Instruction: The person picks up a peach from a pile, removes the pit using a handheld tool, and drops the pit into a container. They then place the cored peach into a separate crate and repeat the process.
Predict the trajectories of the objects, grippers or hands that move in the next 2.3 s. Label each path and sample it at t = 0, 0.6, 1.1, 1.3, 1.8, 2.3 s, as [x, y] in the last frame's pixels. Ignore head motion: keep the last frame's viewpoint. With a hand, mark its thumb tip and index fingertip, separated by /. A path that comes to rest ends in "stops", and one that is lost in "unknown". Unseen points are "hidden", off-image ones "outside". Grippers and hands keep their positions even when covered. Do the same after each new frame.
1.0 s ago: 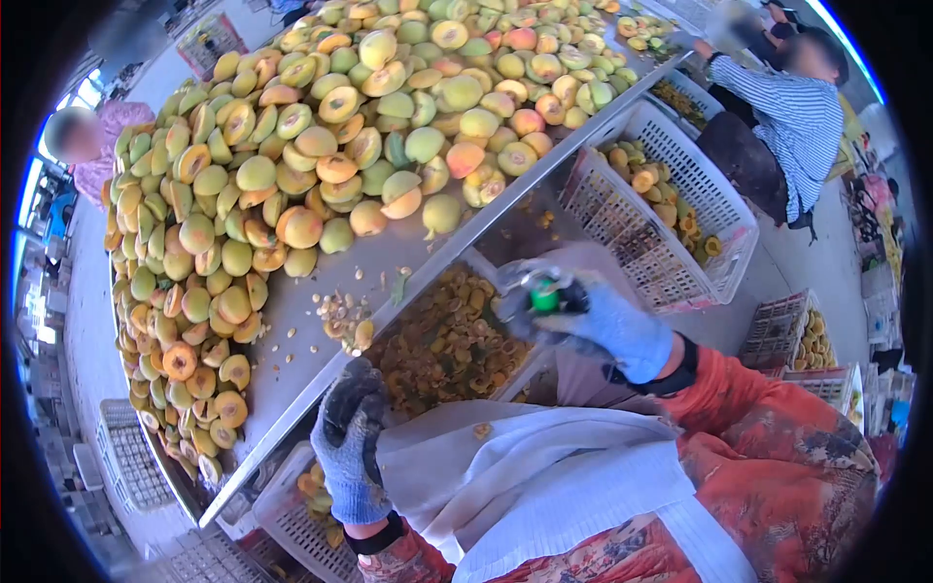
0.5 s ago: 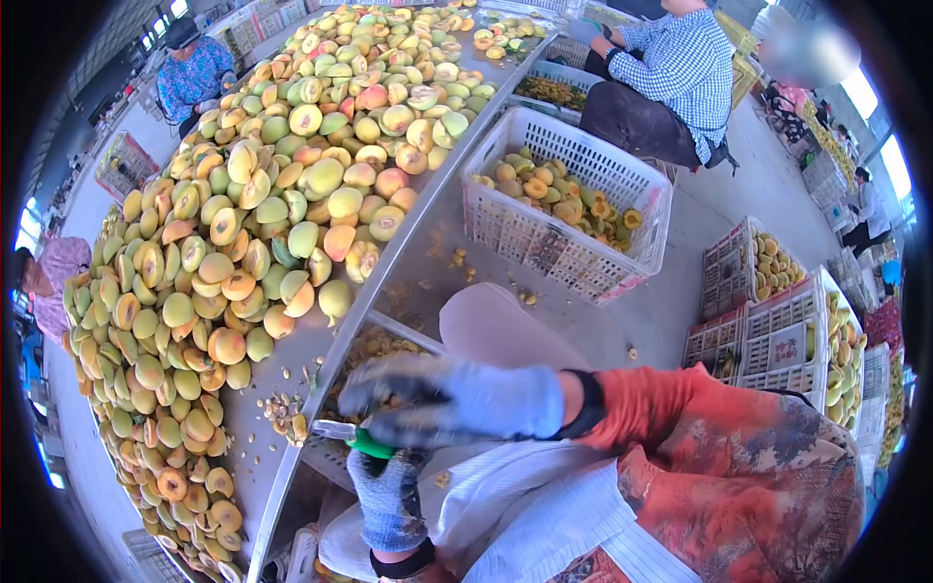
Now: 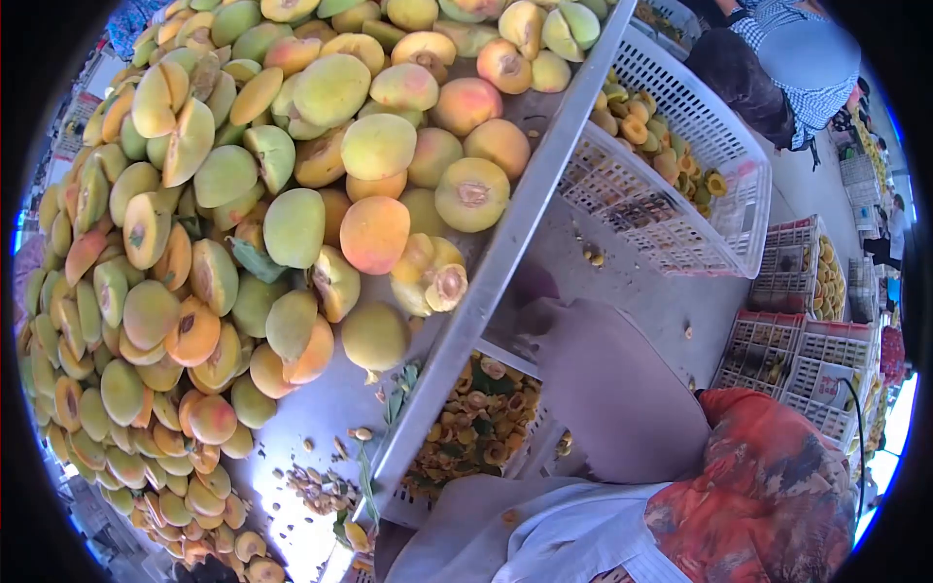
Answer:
green-handled pitting tool: outside outside outside [176, 501] [35, 347] [157, 439]
left hand: [204, 566]/[183, 568] outside/[215, 563] outside/[340, 580] [227, 571]/[184, 534] [80, 401]/[52, 395] [189, 458]/[158, 446]
right hand: [648, 413]/[649, 418] [654, 325]/[649, 329] outside [177, 528]/[156, 469] [48, 372]/[45, 345] [170, 438]/[149, 418]

